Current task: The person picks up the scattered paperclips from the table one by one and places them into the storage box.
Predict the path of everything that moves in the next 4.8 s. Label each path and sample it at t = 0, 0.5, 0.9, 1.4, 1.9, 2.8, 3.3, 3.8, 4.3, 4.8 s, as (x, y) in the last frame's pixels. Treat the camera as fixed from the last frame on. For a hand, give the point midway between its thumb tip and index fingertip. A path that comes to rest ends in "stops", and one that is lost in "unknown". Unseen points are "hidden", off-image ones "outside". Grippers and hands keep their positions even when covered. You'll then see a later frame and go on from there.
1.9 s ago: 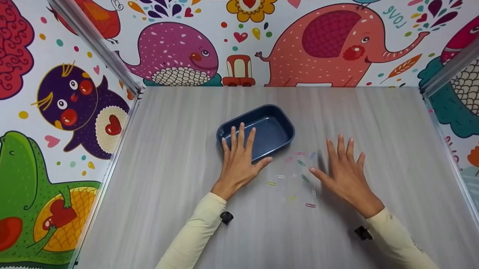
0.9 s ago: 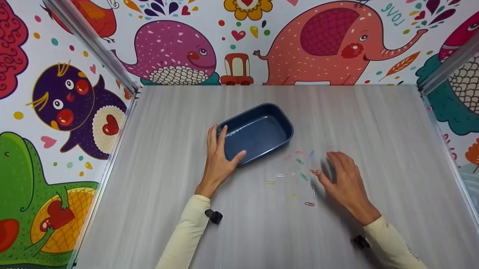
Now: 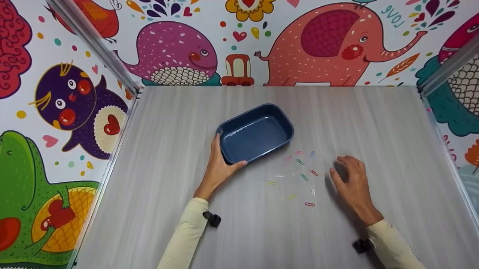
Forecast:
blue paperclip: hidden (334, 170) (334, 170) (334, 170) (332, 169) (319, 167) (306, 164) (298, 158) (287, 148) (280, 146)
right hand: (334, 168) (337, 174) (338, 178) (337, 177) (335, 176) (320, 172) (308, 168) (299, 161) (290, 154) (282, 151)

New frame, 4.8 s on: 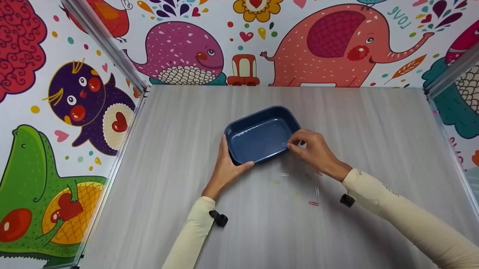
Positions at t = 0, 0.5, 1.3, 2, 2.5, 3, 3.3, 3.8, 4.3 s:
blue paperclip: (284, 144) (281, 137) (272, 134) (263, 137) (256, 144) (251, 148) stops
right hand: (287, 150) (283, 142) (275, 139) (265, 140) (258, 146) (251, 150) (254, 146) (272, 135) (294, 122)

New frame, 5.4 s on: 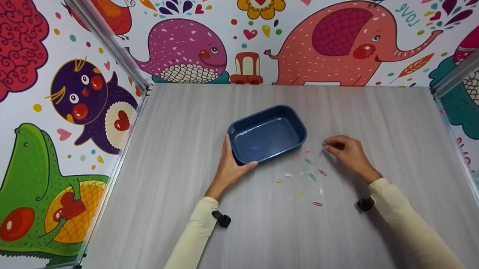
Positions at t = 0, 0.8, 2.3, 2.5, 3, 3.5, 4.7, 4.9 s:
blue paperclip: (321, 152) (321, 152) (322, 151) (321, 149) (317, 144) (299, 142) (278, 141) (275, 141)
right hand: (324, 148) (323, 154) (324, 154) (324, 151) (317, 147) (304, 147) (283, 145) (279, 145)

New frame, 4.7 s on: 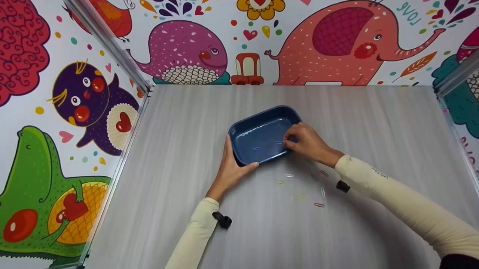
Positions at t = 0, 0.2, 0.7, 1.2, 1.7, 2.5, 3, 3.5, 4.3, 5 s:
blue paperclip: (279, 142) (276, 142) (270, 142) (263, 141) stops
right hand: (284, 146) (280, 146) (274, 144) (266, 143) (264, 143) (281, 148) (290, 152) (301, 156) (312, 161) (314, 157)

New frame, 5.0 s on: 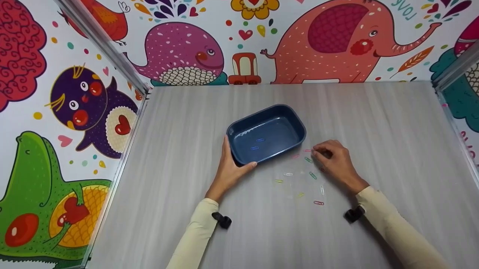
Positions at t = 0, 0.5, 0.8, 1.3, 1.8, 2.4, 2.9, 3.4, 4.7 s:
pink paperclip: (308, 150) (308, 150) (308, 150) (308, 150) (307, 149) (309, 145) (304, 137) (295, 139) (275, 143)
right hand: (313, 155) (310, 153) (309, 153) (310, 154) (311, 155) (313, 149) (309, 144) (298, 145) (276, 146)

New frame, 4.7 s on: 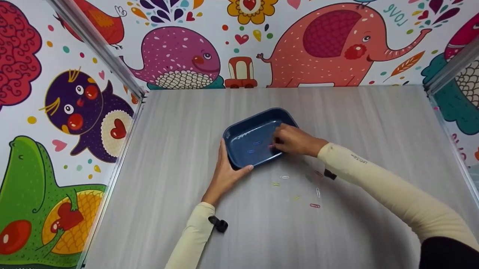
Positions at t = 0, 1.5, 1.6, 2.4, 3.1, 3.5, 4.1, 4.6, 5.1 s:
pink paperclip: (272, 146) (260, 153) stops
right hand: (273, 149) (267, 145) (271, 143) (290, 145) (298, 159) (302, 164) (307, 167) (308, 171) (308, 172)

